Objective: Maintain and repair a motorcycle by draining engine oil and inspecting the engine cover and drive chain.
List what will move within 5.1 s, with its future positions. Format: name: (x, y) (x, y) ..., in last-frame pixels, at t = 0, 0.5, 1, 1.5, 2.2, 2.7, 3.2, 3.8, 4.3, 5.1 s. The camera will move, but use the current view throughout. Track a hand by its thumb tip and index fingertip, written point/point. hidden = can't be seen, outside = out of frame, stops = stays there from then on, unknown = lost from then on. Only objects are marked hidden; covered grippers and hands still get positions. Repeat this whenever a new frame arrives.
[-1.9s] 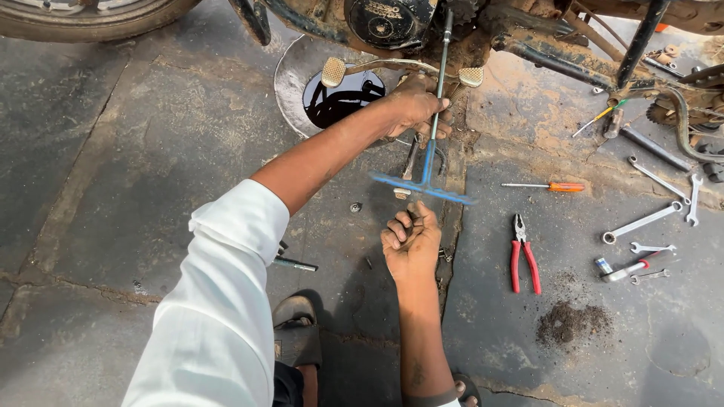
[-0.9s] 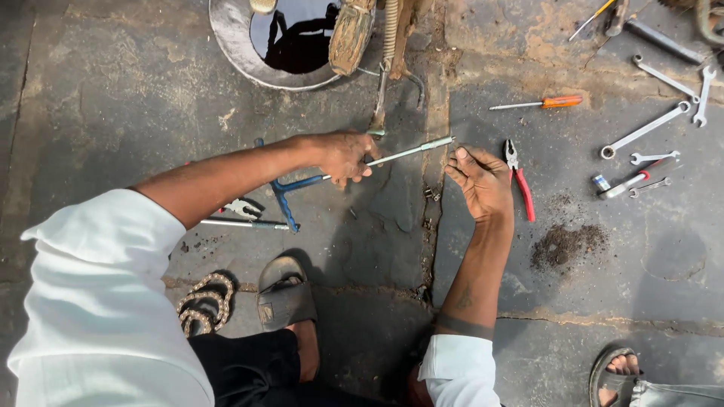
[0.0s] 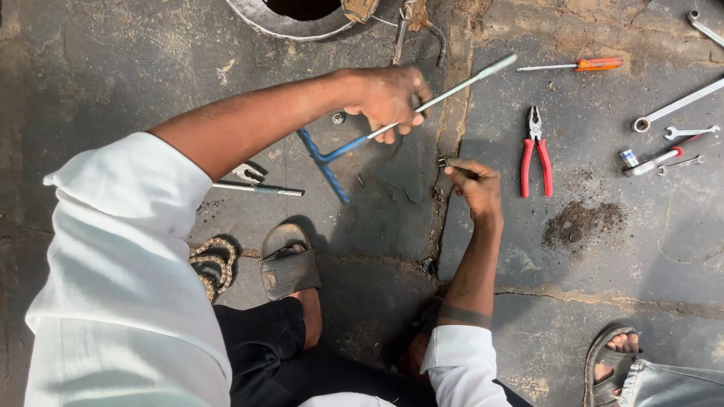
blue T-handle socket wrench: (390, 125) (461, 67) (456, 51) (468, 54) (480, 31) (461, 34) (460, 38) (417, 117) (387, 175) (354, 194)
small dark bolt: (442, 162) hidden hidden hidden (455, 202) stops
small dark bolt: hidden hidden hidden hidden hidden hidden hidden hidden (503, 163) (465, 204)
left hand: (417, 122)/(421, 117) outside outside (484, 53)/(470, 67) (504, 46)/(494, 62) (497, 8)/(488, 27) outside/(488, 12) (446, 110)/(433, 113) (417, 183)/(408, 177) (429, 157)/(425, 140)
right hand: (448, 176)/(450, 167) (448, 143)/(449, 126) (442, 139)/(439, 125) (449, 136)/(460, 119) (385, 204)/(378, 201) (501, 162)/(434, 172) (425, 175)/(450, 172) (523, 165)/(533, 156) (511, 162)/(502, 160) (478, 51)/(484, 42)

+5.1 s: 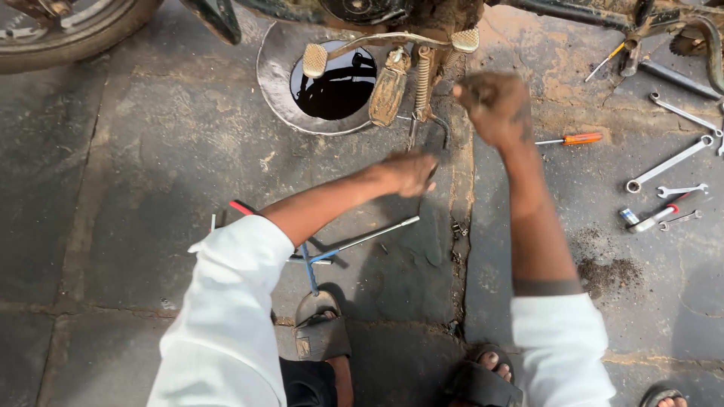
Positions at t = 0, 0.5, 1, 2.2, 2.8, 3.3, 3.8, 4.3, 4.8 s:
left hand: (428, 185)/(424, 172) outside outside outside outside outside outside outside outside
right hand: (461, 91)/(466, 85) (443, 26)/outside (448, 21)/outside (433, 20)/outside outside outside outside outside outside

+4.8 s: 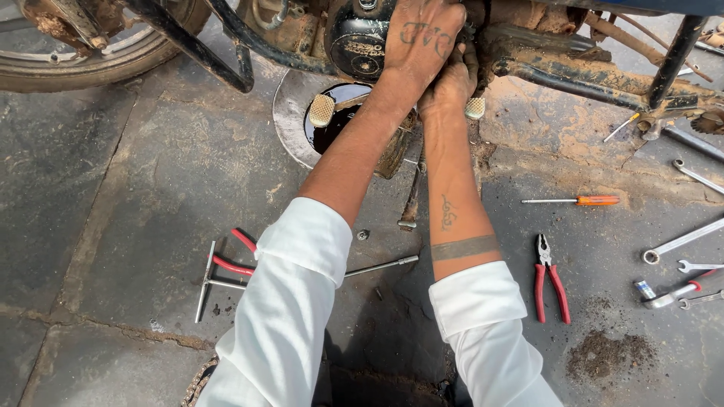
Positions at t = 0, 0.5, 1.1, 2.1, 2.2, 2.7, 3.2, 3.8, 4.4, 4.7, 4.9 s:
small toothed drive sprocket: hidden hidden hidden hidden hidden (442, 40) (439, 39) (442, 34) (426, 34) stops
left hand: (432, 32)/(434, 31) (437, 25)/(437, 27) (436, 25)/(435, 24) (429, 35)/(436, 27) (427, 51)/(437, 34) (434, 60)/(436, 42) (440, 54)/(432, 44) (428, 58)/(435, 46) (423, 54)/(408, 46) (424, 44)/(411, 43) (425, 44)/(411, 42)
right hand: (462, 42)/(463, 34) (453, 56)/(451, 36) (455, 52)/(456, 42) (461, 57)/(450, 40) (463, 59)/(447, 39) (460, 60)/(440, 47) (464, 57)/(438, 44) (453, 58)/(448, 47) (447, 29)/(445, 13) (443, 29)/(442, 18) (440, 27)/(439, 18)

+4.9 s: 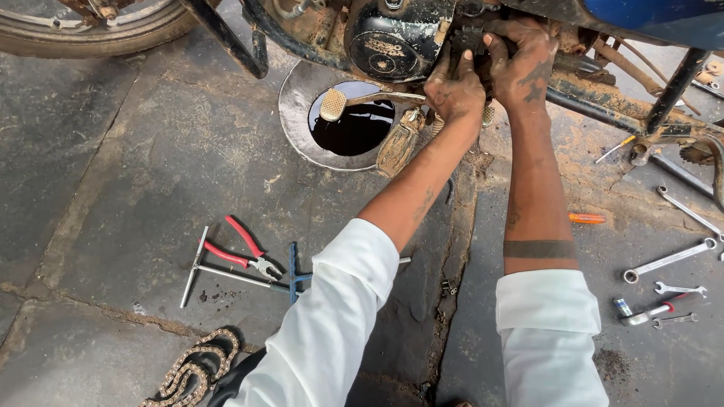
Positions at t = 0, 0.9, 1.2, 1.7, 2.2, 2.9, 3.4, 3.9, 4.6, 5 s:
left hand: (469, 54)/(453, 50) (468, 56)/(456, 48) (467, 55)/(457, 49) (469, 53)/(460, 47) (469, 55)/(456, 47) (454, 63)/(464, 46) (434, 34)/(456, 34) (437, 38)/(440, 39) (442, 39)/(439, 50) (441, 40)/(438, 49)
right hand: (489, 38)/(489, 30) (491, 41)/(489, 33) (492, 42)/(491, 34) (490, 40)/(490, 33) (491, 40)/(490, 33) (519, 43)/(521, 34) (449, 69)/(443, 59) (456, 60)/(442, 42) (463, 59)/(441, 44) (460, 63)/(447, 47)

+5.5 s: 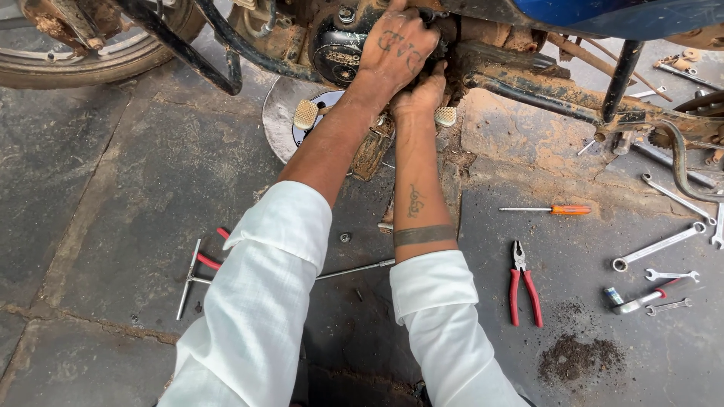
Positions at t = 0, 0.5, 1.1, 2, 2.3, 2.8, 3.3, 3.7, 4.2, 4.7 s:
right hand: (443, 62)/(427, 47) (441, 60)/(425, 45) (429, 61)/(423, 44) (427, 55)/(418, 41) (423, 61)/(419, 43) (426, 58)/(418, 43) (419, 56)/(416, 43) (418, 55)/(414, 43) (429, 59)/(424, 41) (427, 63)/(420, 47)

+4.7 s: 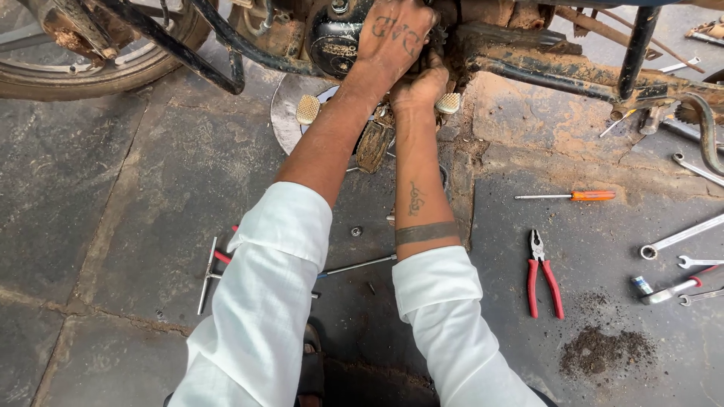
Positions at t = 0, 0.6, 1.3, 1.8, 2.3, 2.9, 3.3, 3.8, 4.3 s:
small toothed drive sprocket: (433, 38) (436, 30) (440, 75) (373, 238) (435, 308) (435, 308) (435, 308) (436, 302) (388, 290)
small metal sprocket retainer plate: hidden hidden (415, 111) (427, 286) (421, 342) stops
left hand: (417, 32)/(417, 26) (410, 12)/(413, 17) (406, 73)/(405, 53) (358, 243)/(359, 236) (409, 264)/(414, 256) (429, 317)/(434, 317) (418, 361)/(426, 355) (438, 333)/(454, 323) (397, 367)/(405, 341)
right hand: (432, 54)/(424, 38) (416, 57)/(424, 37) (417, 116)/(413, 102) (414, 282)/(409, 275) (476, 243)/(473, 222) (474, 280)/(473, 274) (505, 318)/(504, 304) (495, 291)/(496, 280) (489, 208)/(486, 202)

